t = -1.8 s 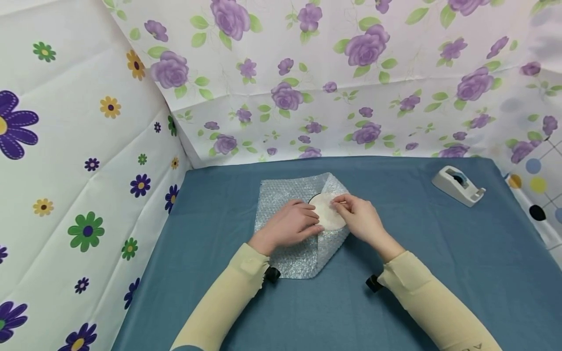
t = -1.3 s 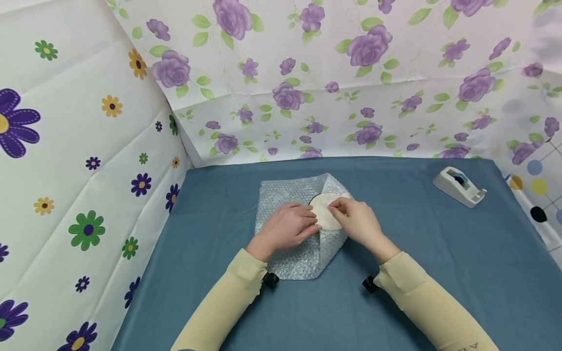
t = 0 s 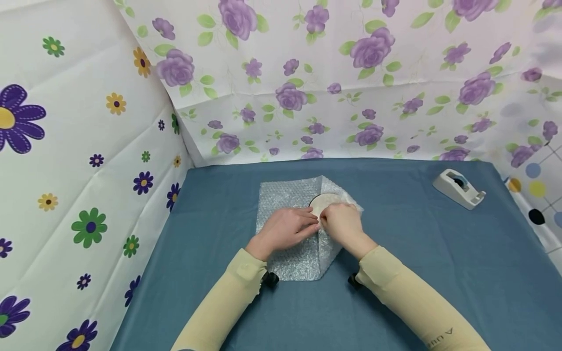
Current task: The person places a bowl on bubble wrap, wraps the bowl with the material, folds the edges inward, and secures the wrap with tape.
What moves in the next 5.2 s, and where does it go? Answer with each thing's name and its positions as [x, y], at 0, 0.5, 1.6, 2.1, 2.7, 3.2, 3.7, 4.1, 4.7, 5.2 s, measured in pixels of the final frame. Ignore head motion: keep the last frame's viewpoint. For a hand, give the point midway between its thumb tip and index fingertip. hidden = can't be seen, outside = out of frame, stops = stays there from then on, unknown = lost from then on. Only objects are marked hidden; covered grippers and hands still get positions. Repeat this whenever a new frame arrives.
left hand: [315, 224] [315, 224] [315, 223] [315, 223] [315, 223] [276, 187] [259, 190] [264, 188] [266, 184] [269, 181]
right hand: [319, 218] [319, 219] [331, 227] [332, 219] [333, 225] [337, 227] stops

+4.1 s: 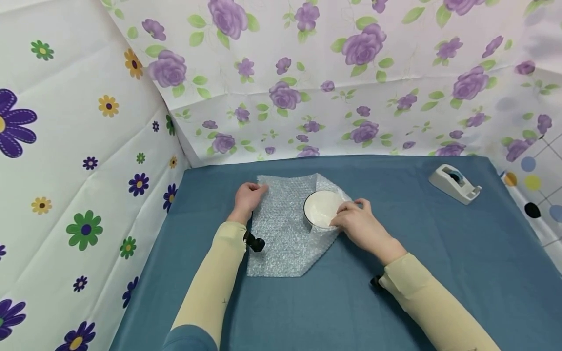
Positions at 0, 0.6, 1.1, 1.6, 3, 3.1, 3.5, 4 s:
bubble wrap sheet: [294, 224] [294, 224] [294, 223] [294, 221] [312, 225] stops
left hand: [260, 187] [262, 183] [264, 180] [265, 171] [317, 217] [318, 219] stops

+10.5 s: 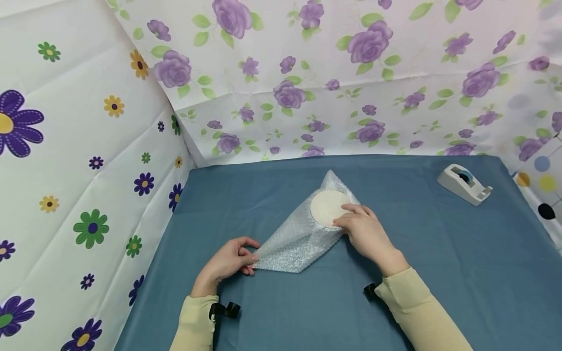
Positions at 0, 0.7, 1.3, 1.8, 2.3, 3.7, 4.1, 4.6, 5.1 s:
bubble wrap sheet: [309, 228] [309, 228] [308, 224] [313, 219] [322, 215] [330, 210] stops
left hand: [257, 249] [256, 249] [252, 238] [259, 225] [282, 207] [322, 204] [323, 215] stops

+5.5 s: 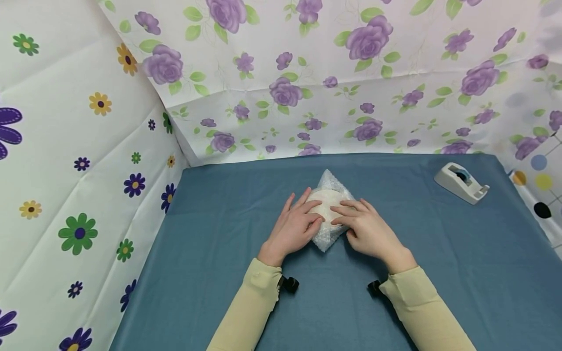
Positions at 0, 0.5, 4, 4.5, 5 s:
right hand: [336, 224] [341, 217] [471, 189] unknown

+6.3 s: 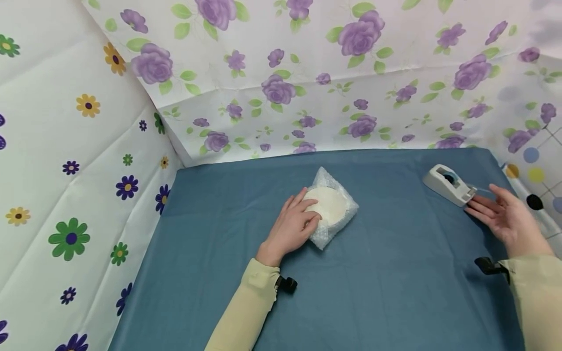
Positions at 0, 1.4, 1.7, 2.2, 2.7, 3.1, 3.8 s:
strip of clear tape: hidden hidden hidden [462, 199] [462, 201] [473, 201] [406, 201]
right hand: [479, 186] [457, 199] [467, 197] [455, 205] [458, 205] [461, 203] [401, 206]

